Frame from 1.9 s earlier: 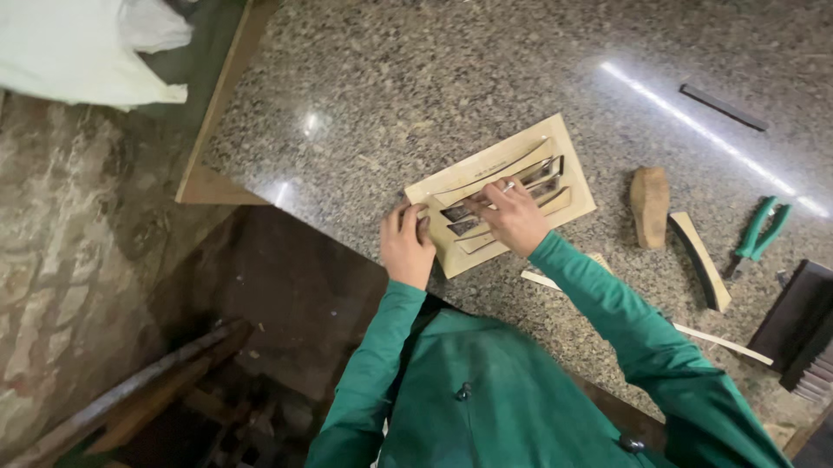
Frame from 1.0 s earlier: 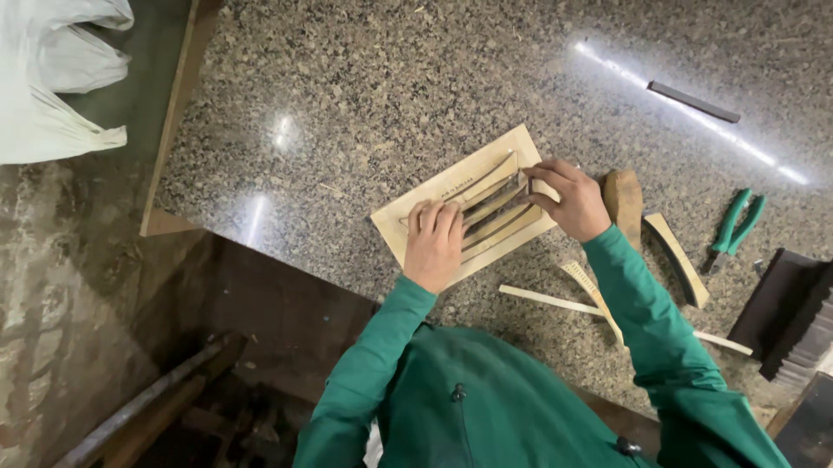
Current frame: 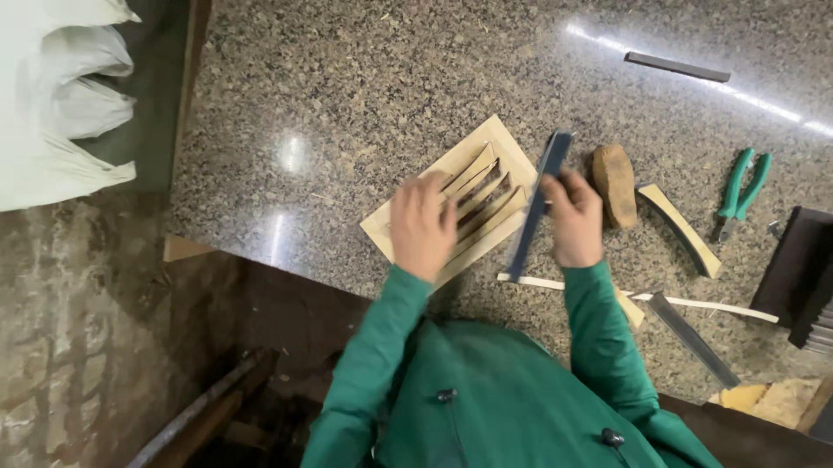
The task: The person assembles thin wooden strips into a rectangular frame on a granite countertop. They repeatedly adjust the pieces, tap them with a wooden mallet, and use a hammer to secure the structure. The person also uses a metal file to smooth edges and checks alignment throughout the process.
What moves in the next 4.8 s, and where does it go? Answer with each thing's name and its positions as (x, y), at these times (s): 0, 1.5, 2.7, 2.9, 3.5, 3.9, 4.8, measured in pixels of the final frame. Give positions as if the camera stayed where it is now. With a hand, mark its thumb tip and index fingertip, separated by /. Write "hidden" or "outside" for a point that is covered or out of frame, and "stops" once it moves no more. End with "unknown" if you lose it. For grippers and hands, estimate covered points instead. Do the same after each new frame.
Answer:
rectangular plywood die board with curved slots: (456, 205) (524, 191) (504, 207) (508, 204) (504, 210) (501, 213) (498, 191)
bent dark steel blade strip: (539, 208) (510, 179) (486, 192) (488, 190) (486, 191) (481, 195) (476, 176)
left hand: (454, 199)/(440, 174) (465, 162)/(475, 134) (493, 160)/(489, 152) (491, 162)/(485, 156) (491, 164)/(482, 157) (488, 170)/(478, 163) (463, 147)/(472, 138)
right hand: (549, 183)/(546, 169) (510, 190)/(518, 172) (488, 217)/(494, 187) (492, 211)/(497, 184) (487, 203)/(491, 184) (482, 207)/(493, 181) (480, 194)/(484, 185)

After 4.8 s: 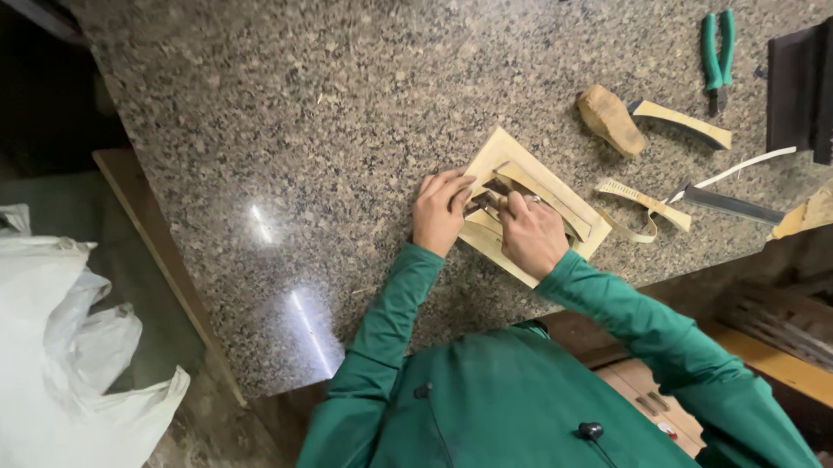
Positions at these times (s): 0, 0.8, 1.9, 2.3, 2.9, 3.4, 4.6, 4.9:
rectangular plywood die board with curved slots: (522, 212) (524, 207) (527, 219) (524, 212) (517, 216) (528, 218) (523, 214) (536, 222)
wooden mallet block: (610, 121) (610, 121) (610, 121) (610, 121) (665, 130) (624, 244) (637, 254) (645, 269)
bent dark steel blade strip: (493, 208) (492, 205) (506, 216) (502, 218) (492, 214) (519, 221) (523, 223) (532, 226)
left hand: (466, 188)/(470, 176) (464, 186)/(471, 174) (478, 196)/(475, 185) (456, 217)/(449, 204) (539, 245)/(554, 229) (538, 234)/(556, 217) (527, 229)/(549, 220) (516, 234)/(537, 217)
right hand: (506, 222)/(504, 210) (509, 225)/(503, 203) (501, 222)/(502, 201) (514, 216)/(517, 194) (695, 143)/(675, 133) (635, 267)/(638, 240) (638, 278)/(661, 262) (651, 286)/(674, 270)

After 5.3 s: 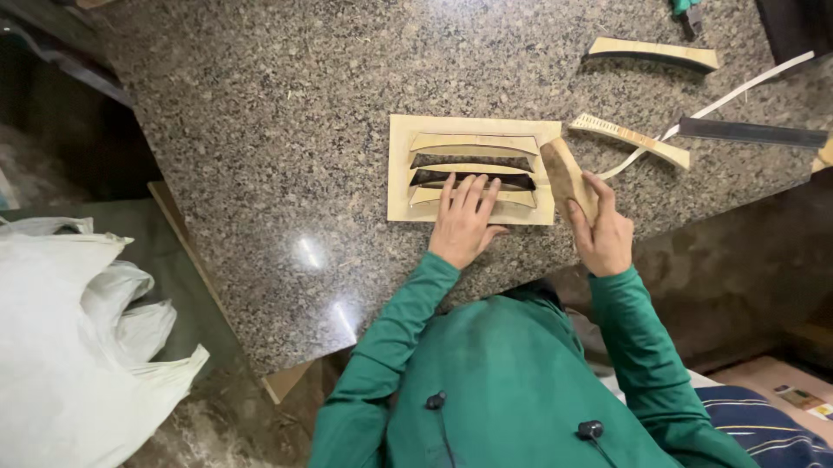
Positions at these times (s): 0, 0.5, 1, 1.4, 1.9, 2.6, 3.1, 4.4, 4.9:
rectangular plywood die board with curved slots: (472, 170) (468, 173) (462, 174) (460, 174) (457, 165) (458, 166) (436, 169) (448, 179) (439, 182)
wooden mallet block: (568, 183) (570, 163) (564, 154) (564, 154) (564, 154) (564, 154) (579, 173) (581, 197) (581, 197)
bent dark steel blade strip: (472, 179) (467, 182) (459, 183) (456, 183) (453, 174) (453, 174) (441, 181) stops
curved wooden insert with printed markings: (630, 138) (630, 138) (630, 138) (630, 138) (630, 138) (630, 138) (630, 138) (569, 150) (537, 171)
left hand: (502, 227)/(494, 181) (502, 227)/(496, 184) (491, 220)/(493, 183) (489, 216)/(496, 186) (484, 216)/(488, 191) (481, 221)/(490, 193) (430, 225)/(448, 208) (418, 203)/(406, 162) (411, 236)/(395, 220)
right hand: (573, 202)/(592, 174) (554, 198)/(551, 177) (540, 195)/(520, 186) (543, 195)/(519, 185) (539, 193)/(516, 188) (535, 196)/(514, 190) (565, 190)/(574, 143) (568, 160)/(563, 129) (522, 190)/(509, 170)

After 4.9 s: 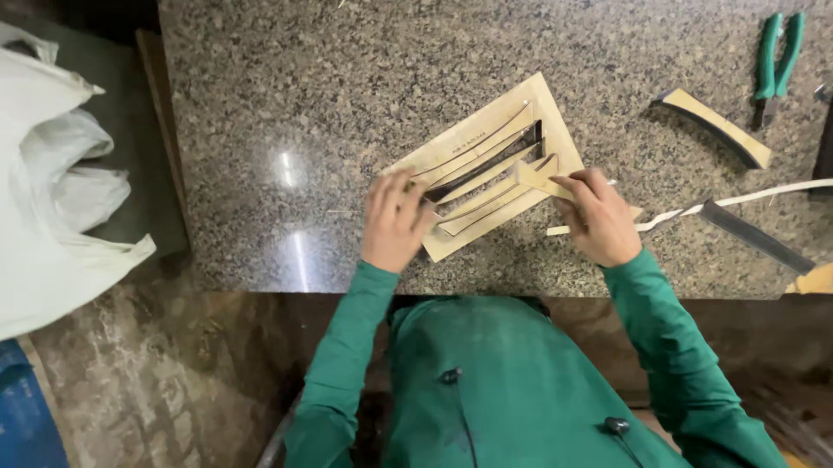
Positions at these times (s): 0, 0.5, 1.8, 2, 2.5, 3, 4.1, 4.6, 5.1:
rectangular plywood die board with curved slots: (482, 166) (480, 173) (487, 181) (488, 182) (484, 181) (481, 179) (488, 184) (494, 180) (499, 175)
bent dark steel blade strip: (482, 168) (482, 168) (450, 194) hidden hidden hidden hidden hidden hidden
curved wooden insert with printed markings: (573, 194) (574, 189) (527, 165) (513, 156) (502, 148) (500, 167) (498, 178) (506, 173) (505, 171)
left hand: (429, 209)/(420, 187) (451, 211)/(436, 200) (436, 210)/(440, 203) (439, 212)/(442, 201) (446, 203)/(418, 194) (444, 205)/(421, 187) (443, 195)/(429, 195) (447, 192)/(432, 194) (451, 193)/(433, 194)
right hand: (560, 208)/(556, 183) (564, 194)/(568, 177) (525, 188)/(494, 173) (518, 184)/(473, 174) (513, 174)/(461, 173) (509, 187)/(462, 178) (494, 196)/(466, 185) (496, 195)/(471, 183) (497, 194)/(475, 179)

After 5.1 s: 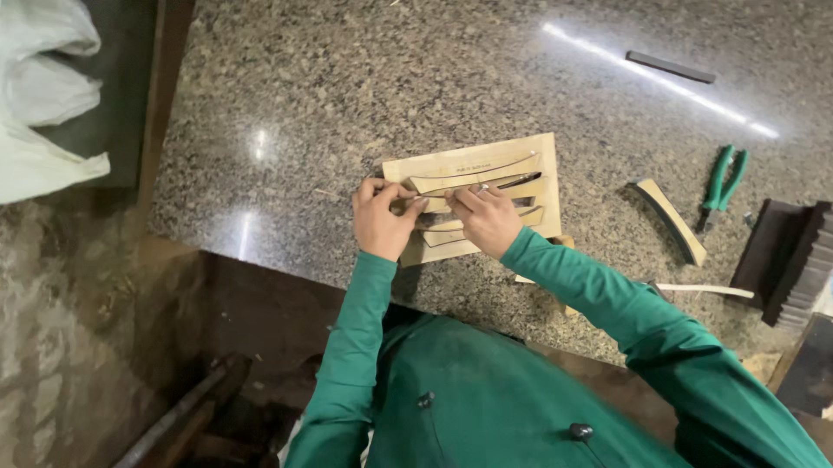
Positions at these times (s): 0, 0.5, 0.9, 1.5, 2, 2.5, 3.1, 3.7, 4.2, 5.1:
rectangular plywood die board with curved slots: (474, 199) (485, 186) (493, 174) (488, 175) (485, 184) (490, 180) (478, 193) (481, 203) stops
wooden mallet block: (564, 270) (579, 255) (607, 259) (526, 203) (597, 219) (595, 219) (604, 225) stops
curved wooden insert with printed markings: (480, 198) (486, 184) (496, 171) (487, 175) (488, 177) (488, 173) (522, 199) (515, 188) (507, 190) (501, 194)
left hand: (425, 204)/(408, 200) (439, 200)/(430, 187) (472, 179)/(478, 169) (468, 182)/(472, 177) (476, 189)/(479, 170) (484, 186)/(487, 171) (437, 225)/(434, 212) (429, 241)/(429, 210) (433, 240)/(439, 220) (412, 226)/(409, 203)
right hand: (467, 217)/(451, 197) (528, 237)/(554, 206) (593, 257)/(616, 248) (520, 227)/(541, 189) (588, 227)/(622, 203) (595, 226)/(618, 207) (515, 211)/(504, 188) (490, 206)/(474, 187) (500, 213)/(462, 197) (488, 217)/(450, 197)

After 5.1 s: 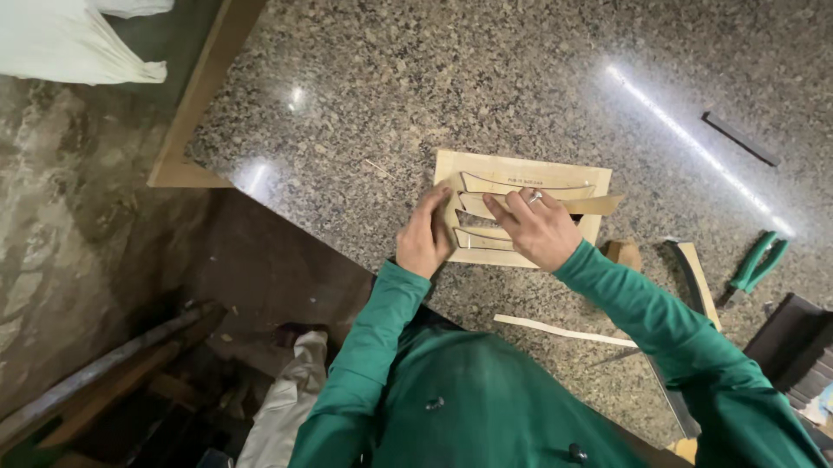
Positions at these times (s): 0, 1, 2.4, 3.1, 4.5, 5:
rectangular plywood die board with curved slots: (519, 211) (512, 205) (510, 209) (513, 195) (504, 183) (501, 188)
curved wooden insert with printed markings: (539, 205) (523, 207) (521, 207) (521, 193) (514, 180) (508, 186)
left hand: (440, 214)/(447, 189) (464, 199)/(454, 190) (463, 193)/(444, 189) (476, 186)/(449, 170) (462, 175)/(441, 152) (451, 178)/(438, 159)
right hand: (518, 224)/(488, 195) (503, 223)/(481, 196) (493, 224)/(475, 197) (511, 213)/(496, 189) (510, 198)/(495, 176) (504, 204)/(495, 184)

